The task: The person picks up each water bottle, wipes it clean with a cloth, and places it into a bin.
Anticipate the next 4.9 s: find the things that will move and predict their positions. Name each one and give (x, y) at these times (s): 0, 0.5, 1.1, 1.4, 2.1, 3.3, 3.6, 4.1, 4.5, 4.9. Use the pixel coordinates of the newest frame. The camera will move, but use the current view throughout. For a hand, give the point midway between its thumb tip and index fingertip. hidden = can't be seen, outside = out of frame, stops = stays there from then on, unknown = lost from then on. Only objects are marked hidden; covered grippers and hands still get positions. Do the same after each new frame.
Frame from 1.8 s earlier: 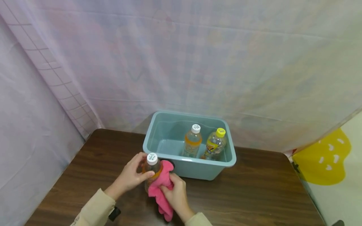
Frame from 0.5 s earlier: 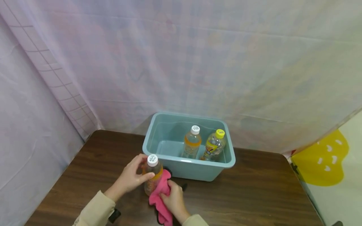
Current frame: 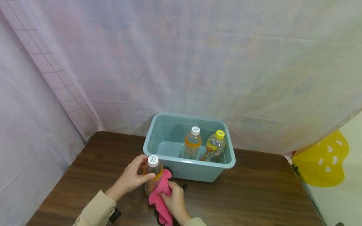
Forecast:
pink cloth with black trim: (161, 196) (161, 188) (162, 189) (161, 195) (164, 198) (162, 186) (161, 187) (162, 199) (163, 200) (162, 192)
right hand: (167, 186) (166, 174) (168, 179) (168, 184) (168, 187) (165, 174) (166, 176) (169, 191) (169, 192) (166, 182)

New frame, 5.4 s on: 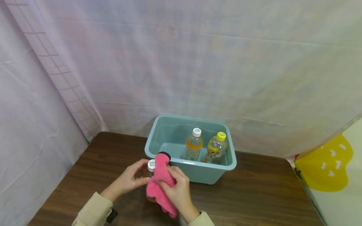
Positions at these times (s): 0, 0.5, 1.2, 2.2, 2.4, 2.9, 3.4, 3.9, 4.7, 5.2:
clear bottle with white cap and orange label: (150, 175) (154, 181) (154, 181) (151, 179) (154, 181) (154, 181) (153, 182) (155, 182) (150, 176) (152, 181)
pink cloth with black trim: (161, 185) (162, 196) (163, 198) (162, 188) (162, 196) (163, 201) (167, 201) (172, 192) (161, 185) (162, 193)
right hand: (165, 172) (168, 187) (167, 188) (167, 177) (167, 186) (169, 191) (171, 191) (175, 181) (165, 174) (167, 183)

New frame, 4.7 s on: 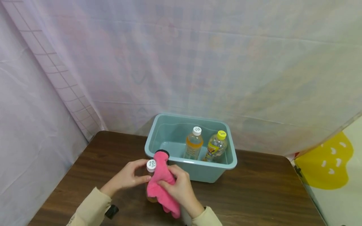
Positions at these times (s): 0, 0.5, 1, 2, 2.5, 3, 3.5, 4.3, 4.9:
pink cloth with black trim: (162, 184) (163, 192) (164, 200) (161, 184) (162, 188) (163, 200) (162, 199) (160, 187) (163, 200)
right hand: (165, 174) (168, 182) (169, 191) (164, 172) (166, 179) (169, 192) (167, 189) (165, 177) (168, 192)

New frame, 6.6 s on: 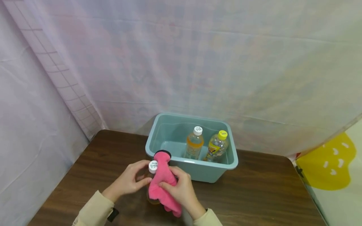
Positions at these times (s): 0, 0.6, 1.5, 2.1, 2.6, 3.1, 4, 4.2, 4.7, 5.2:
clear bottle with white cap and orange label: (152, 177) (155, 182) (154, 182) (151, 177) (155, 182) (156, 183) (151, 176) (152, 178) (155, 182) (156, 183)
pink cloth with black trim: (163, 183) (164, 194) (166, 192) (163, 185) (165, 197) (166, 202) (161, 184) (163, 186) (164, 198) (167, 202)
right hand: (167, 174) (169, 186) (170, 181) (167, 174) (170, 190) (171, 193) (165, 172) (167, 176) (171, 190) (172, 194)

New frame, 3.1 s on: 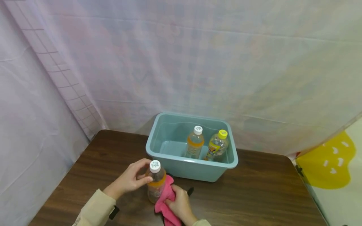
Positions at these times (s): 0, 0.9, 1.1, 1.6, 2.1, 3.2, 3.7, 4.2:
clear bottle with white cap and orange label: (157, 182) (152, 175) (153, 177) (156, 182) stops
pink cloth with black trim: (166, 201) (162, 183) (163, 185) (165, 197) (167, 201) (225, 207) (233, 206) (237, 204)
right hand: (172, 193) (166, 171) (168, 175) (171, 189) (172, 193) (234, 205) (230, 207) (231, 204)

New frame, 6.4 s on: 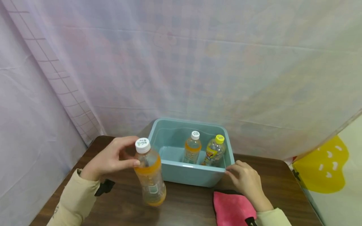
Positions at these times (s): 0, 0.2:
clear bottle with white cap and orange label: (150, 173) (151, 152)
left hand: (152, 155) (151, 139)

